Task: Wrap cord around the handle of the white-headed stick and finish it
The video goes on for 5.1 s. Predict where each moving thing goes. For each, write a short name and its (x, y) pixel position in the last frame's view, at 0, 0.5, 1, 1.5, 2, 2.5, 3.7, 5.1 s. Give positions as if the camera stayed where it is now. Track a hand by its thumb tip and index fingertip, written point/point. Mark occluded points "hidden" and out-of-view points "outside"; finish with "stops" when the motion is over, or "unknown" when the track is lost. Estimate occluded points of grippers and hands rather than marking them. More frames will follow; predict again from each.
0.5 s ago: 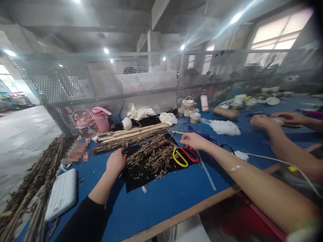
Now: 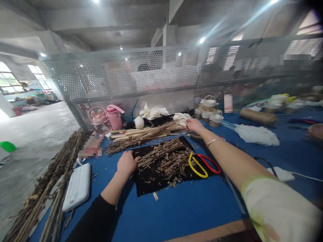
bunch of short dried brown twigs: (158, 153) (158, 153) (150, 154) (149, 156) (149, 160) (149, 160) (146, 158) (145, 153)
left hand: (138, 157)/(134, 154) (137, 159)/(137, 162) (127, 157)/(127, 159) (132, 153)/(132, 154) (142, 193)/(144, 192) (149, 195)/(150, 197) (167, 181)/(166, 175) (145, 164)/(142, 164)
right hand: (185, 123)/(184, 126) (181, 126)/(180, 125) (183, 127)/(184, 124) (193, 184)/(191, 185) (186, 176)/(187, 182) (183, 183)/(181, 182) (161, 156)/(159, 153) unknown

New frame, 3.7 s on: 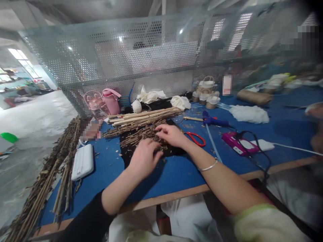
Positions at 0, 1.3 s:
left hand: (161, 152)/(162, 148) (143, 142)/(140, 142)

